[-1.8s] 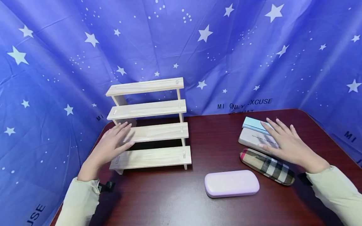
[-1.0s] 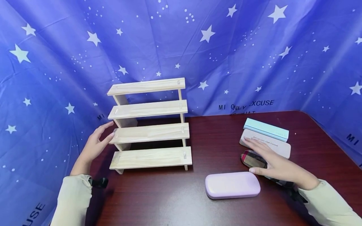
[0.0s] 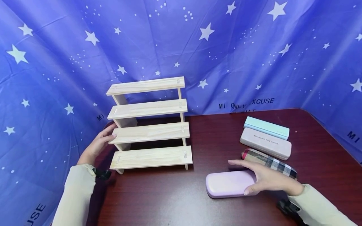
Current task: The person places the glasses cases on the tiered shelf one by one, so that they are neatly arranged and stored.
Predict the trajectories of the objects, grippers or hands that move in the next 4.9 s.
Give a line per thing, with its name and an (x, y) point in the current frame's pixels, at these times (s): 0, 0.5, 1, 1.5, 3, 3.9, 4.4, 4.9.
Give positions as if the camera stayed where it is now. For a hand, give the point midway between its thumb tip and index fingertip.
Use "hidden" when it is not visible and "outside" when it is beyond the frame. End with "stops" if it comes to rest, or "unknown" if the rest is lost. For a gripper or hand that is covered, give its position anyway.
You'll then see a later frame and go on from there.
wooden tiered shelf: (150, 124) (150, 124) (151, 124) (158, 124) (182, 121) (192, 120) (195, 119) (196, 119)
lilac glasses case: (232, 184) (232, 184) (233, 184) (232, 184) (234, 173) (237, 151) (234, 135) (228, 120)
left hand: (118, 129) (119, 129) (118, 131) (125, 132) (149, 129) (159, 126) (162, 125) (162, 125)
right hand: (241, 179) (242, 185) (243, 186) (242, 185) (245, 173) (247, 150) (244, 134) (240, 117)

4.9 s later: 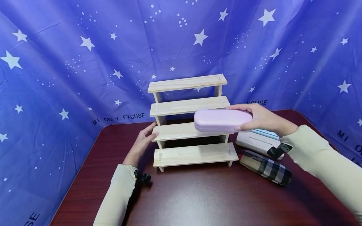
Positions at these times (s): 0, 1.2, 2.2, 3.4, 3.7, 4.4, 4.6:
lilac glasses case: (223, 121) (197, 90) (188, 82) (188, 79) stops
right hand: (234, 119) (206, 86) (198, 78) (199, 75) (200, 74) (221, 74) (228, 84)

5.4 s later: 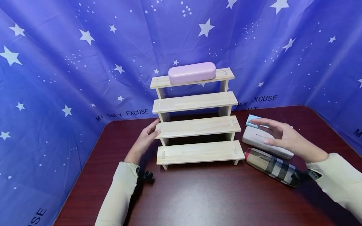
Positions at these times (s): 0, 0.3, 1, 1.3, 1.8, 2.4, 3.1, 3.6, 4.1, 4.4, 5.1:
plaid glasses case: (273, 166) (273, 166) (273, 166) (273, 166) (272, 166) (271, 165) (287, 144) (272, 129) (256, 115) (239, 107) (204, 97)
right hand: (261, 131) (266, 146) (274, 164) (277, 165) (278, 167) (279, 166) (297, 145) (284, 129) (265, 115) (248, 107) (213, 94)

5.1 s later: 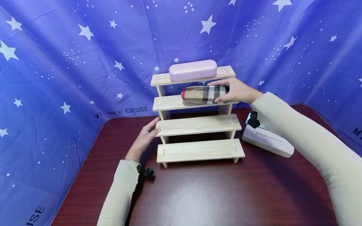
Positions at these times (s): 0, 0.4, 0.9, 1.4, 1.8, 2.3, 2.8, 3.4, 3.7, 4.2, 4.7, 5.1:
plaid glasses case: (205, 95) (196, 94) stops
right hand: (214, 92) (204, 91) (200, 92) (201, 92) (202, 92) (205, 92) (214, 91) (241, 98) (252, 112) (267, 130) (280, 135) (285, 138)

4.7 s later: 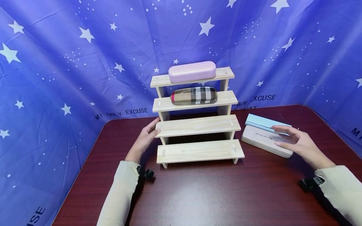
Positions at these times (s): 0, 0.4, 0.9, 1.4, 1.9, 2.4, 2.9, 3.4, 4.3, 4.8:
grey glasses case with lettering: (268, 141) (268, 141) (268, 141) (268, 141) (265, 140) (265, 140) (273, 135) (279, 128) (246, 127) (222, 125)
right hand: (278, 135) (283, 138) (282, 138) (278, 139) (278, 142) (279, 141) (287, 136) (294, 128) (258, 125) (231, 122)

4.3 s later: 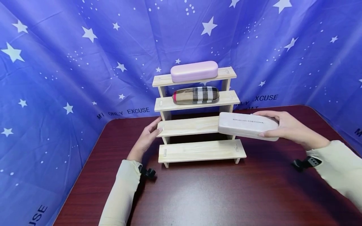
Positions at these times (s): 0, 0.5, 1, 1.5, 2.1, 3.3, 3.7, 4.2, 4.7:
grey glasses case with lettering: (249, 126) (224, 124) (207, 124) (199, 123) stops
right hand: (261, 125) (233, 122) (216, 121) (208, 121) (209, 119) (280, 119) (280, 123) (281, 126) (281, 129)

